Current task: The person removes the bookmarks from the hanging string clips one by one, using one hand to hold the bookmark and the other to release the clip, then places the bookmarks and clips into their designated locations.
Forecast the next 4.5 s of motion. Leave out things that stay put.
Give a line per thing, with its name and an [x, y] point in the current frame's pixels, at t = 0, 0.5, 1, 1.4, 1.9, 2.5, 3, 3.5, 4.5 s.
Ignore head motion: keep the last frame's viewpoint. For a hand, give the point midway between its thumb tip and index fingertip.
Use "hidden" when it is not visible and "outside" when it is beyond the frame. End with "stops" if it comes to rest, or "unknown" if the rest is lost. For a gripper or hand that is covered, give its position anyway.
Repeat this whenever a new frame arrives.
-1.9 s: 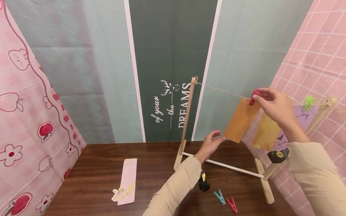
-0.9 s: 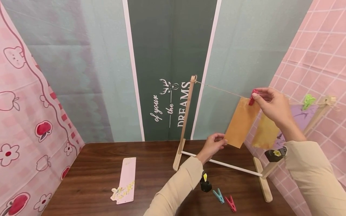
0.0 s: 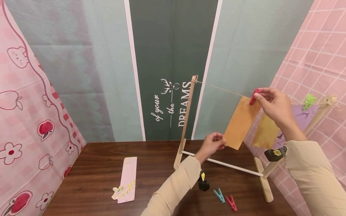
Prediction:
orange bookmark: [241, 123] [241, 122] [240, 121] [240, 122] [240, 122] [239, 123] [236, 122] [235, 123] [226, 123]
red clothespin: [254, 97] [255, 96] [255, 96] [255, 95] [257, 93] [257, 91] [262, 91] [264, 92] [262, 101]
left hand: [231, 141] [229, 139] [229, 139] [228, 139] [227, 139] [225, 139] [222, 139] [221, 140] [212, 142]
right hand: [262, 93] [262, 93] [263, 93] [263, 92] [264, 89] [264, 87] [270, 87] [272, 88] [271, 96]

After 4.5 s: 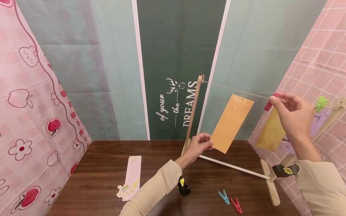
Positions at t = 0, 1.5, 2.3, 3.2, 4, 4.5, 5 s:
orange bookmark: [232, 124] [220, 126] [210, 133] [199, 137] [184, 139] [173, 139] [163, 143]
red clothespin: [271, 102] [269, 111] [266, 120] [263, 132] [262, 141] [262, 147] [261, 154]
left hand: [218, 142] [207, 146] [197, 153] [187, 158] [174, 161] [165, 161] [156, 165]
right hand: [281, 96] [278, 109] [274, 119] [270, 130] [269, 139] [269, 145] [268, 152]

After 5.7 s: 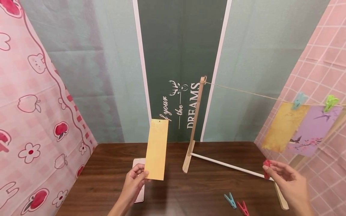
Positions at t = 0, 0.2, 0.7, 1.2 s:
orange bookmark: [157, 149] [155, 152] [148, 157] [144, 163]
red clothespin: [267, 169] [267, 175] [265, 184] [264, 188]
left hand: [151, 173] [149, 175] [143, 181] [139, 186]
right hand: [274, 168] [273, 174] [271, 183] [270, 187]

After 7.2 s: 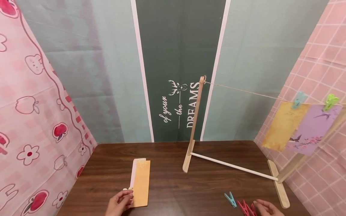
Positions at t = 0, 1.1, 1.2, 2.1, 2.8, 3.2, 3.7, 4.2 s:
left hand: [133, 197] [145, 184] [146, 183] [159, 176] [172, 171] [178, 168] [188, 164] [197, 160]
right hand: [261, 204] [266, 190] [267, 189] [274, 176] [281, 167] [282, 159] [288, 152] [295, 146]

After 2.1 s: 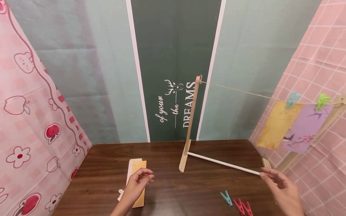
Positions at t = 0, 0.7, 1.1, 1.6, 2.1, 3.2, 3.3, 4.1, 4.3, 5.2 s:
left hand: [155, 177] [169, 171] [174, 168] [185, 164] [194, 159] [212, 155] [214, 154] [230, 153] [232, 153] [246, 151]
right hand: [268, 175] [275, 165] [277, 158] [282, 151] [289, 145] [301, 130] [302, 129] [315, 116] [317, 114] [315, 106]

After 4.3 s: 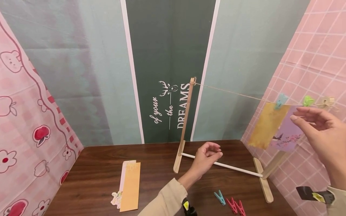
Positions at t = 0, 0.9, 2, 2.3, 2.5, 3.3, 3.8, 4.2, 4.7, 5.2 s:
left hand: [226, 152] [239, 150] [250, 146] [250, 146] [250, 146] [251, 144] [253, 143] [256, 142] stops
right hand: [303, 114] [302, 107] [298, 100] [296, 98] [293, 98] [289, 98] stops

